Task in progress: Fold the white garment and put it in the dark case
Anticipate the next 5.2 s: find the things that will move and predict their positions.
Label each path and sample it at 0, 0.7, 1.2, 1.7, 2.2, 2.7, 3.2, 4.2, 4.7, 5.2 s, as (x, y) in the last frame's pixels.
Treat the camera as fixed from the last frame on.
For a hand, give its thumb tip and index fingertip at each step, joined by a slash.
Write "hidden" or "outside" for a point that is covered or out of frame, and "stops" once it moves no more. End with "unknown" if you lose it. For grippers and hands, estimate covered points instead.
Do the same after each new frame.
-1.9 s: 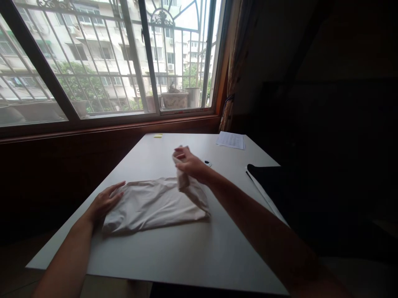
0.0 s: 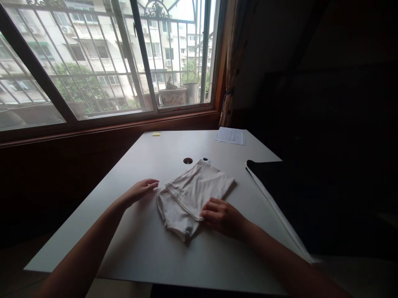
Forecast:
white garment: (193, 195) (194, 194) (195, 194) (191, 197) (187, 199) (183, 200) (181, 207) (183, 207) (180, 207) (178, 204)
left hand: (159, 184)/(160, 183) (171, 185)/(166, 190) (172, 184)/(167, 189) (166, 178)/(163, 183) (162, 175)/(160, 179) (151, 176)/(151, 180) (150, 192)/(152, 190) (176, 184)/(177, 175) (182, 186)/(186, 176) (190, 175)/(192, 167)
right hand: (206, 219)/(201, 219) (210, 206)/(207, 203) (209, 208)/(207, 205) (210, 211)/(204, 205) (209, 215)/(204, 210) (200, 219)/(194, 215) (184, 251)/(178, 247) (211, 193)/(209, 180) (206, 198)/(200, 192) (205, 203)/(197, 196)

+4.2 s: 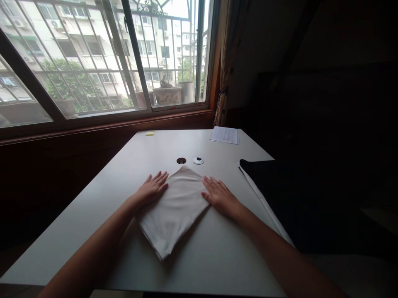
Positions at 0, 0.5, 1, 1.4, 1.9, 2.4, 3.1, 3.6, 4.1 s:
white garment: (175, 209) (171, 209) (170, 206) (177, 210) (192, 211) (189, 209) (180, 199) stops
left hand: (168, 184)/(170, 175) (174, 187)/(178, 176) (182, 175)/(185, 166) (181, 176)/(177, 167) (191, 197)/(190, 184) (170, 196)/(171, 183) (160, 189)/(159, 179) (156, 186)/(155, 177) (173, 198)/(176, 186)
right hand: (203, 194)/(202, 180) (198, 199)/(192, 193) (197, 205)/(189, 197) (204, 191)/(199, 187) (203, 193)/(199, 182) (205, 194)/(205, 182) (197, 208)/(194, 191) (208, 190)/(205, 178) (192, 222)/(183, 206)

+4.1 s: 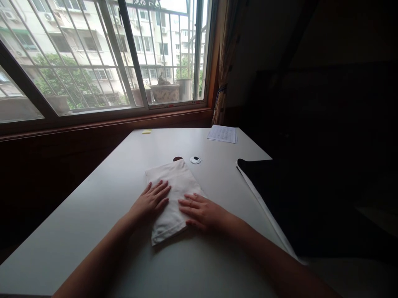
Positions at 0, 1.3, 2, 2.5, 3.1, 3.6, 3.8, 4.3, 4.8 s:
white garment: (174, 199) (170, 201) (177, 185) (177, 183) (178, 186) (178, 186) (178, 189) (181, 201) (181, 202)
left hand: (168, 199)/(171, 187) (152, 188)/(151, 178) (164, 202)/(169, 199) (161, 201)/(162, 203) (159, 206)/(161, 209) (172, 213)/(183, 207) (174, 218)/(182, 216) (173, 208)/(182, 199) (172, 209)/(178, 192)
right hand: (187, 224)/(178, 208) (189, 233)/(188, 221) (196, 204)/(198, 202) (206, 204)/(203, 204) (199, 222)/(204, 222) (193, 213)/(191, 212) (194, 218)/(195, 217) (195, 206)/(192, 189) unknown

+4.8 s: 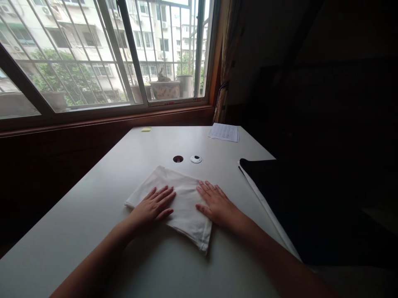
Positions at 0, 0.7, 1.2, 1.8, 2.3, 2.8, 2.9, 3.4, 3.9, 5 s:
white garment: (180, 204) (180, 203) (180, 203) (180, 203) (180, 203) (181, 205) (182, 205) (183, 209) (188, 219) (241, 214)

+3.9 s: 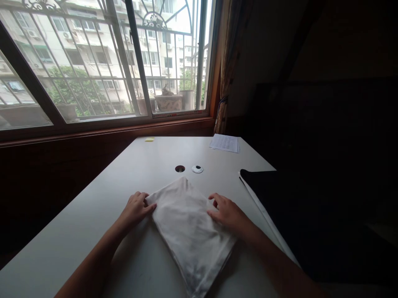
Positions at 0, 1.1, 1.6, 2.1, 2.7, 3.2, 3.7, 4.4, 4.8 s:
white garment: (190, 230) (239, 224) (315, 204) (311, 213) (304, 219) (309, 214) (309, 217) (309, 218) (297, 211)
left hand: (155, 204)/(151, 199) (191, 180)/(185, 180) (260, 154)/(250, 154) (282, 194)/(272, 170) (271, 190)/(271, 184) (273, 190)/(275, 182) (274, 190)/(277, 185) (301, 217)/(301, 207) outside/(344, 287)
right hand: (210, 212)/(209, 203) (270, 203)/(255, 190) (361, 190)/(352, 181) (351, 218)/(344, 206) (364, 233)/(361, 222) (289, 246)/(282, 216) (327, 266)/(316, 241) (341, 275)/(332, 273) (364, 254)/(346, 244)

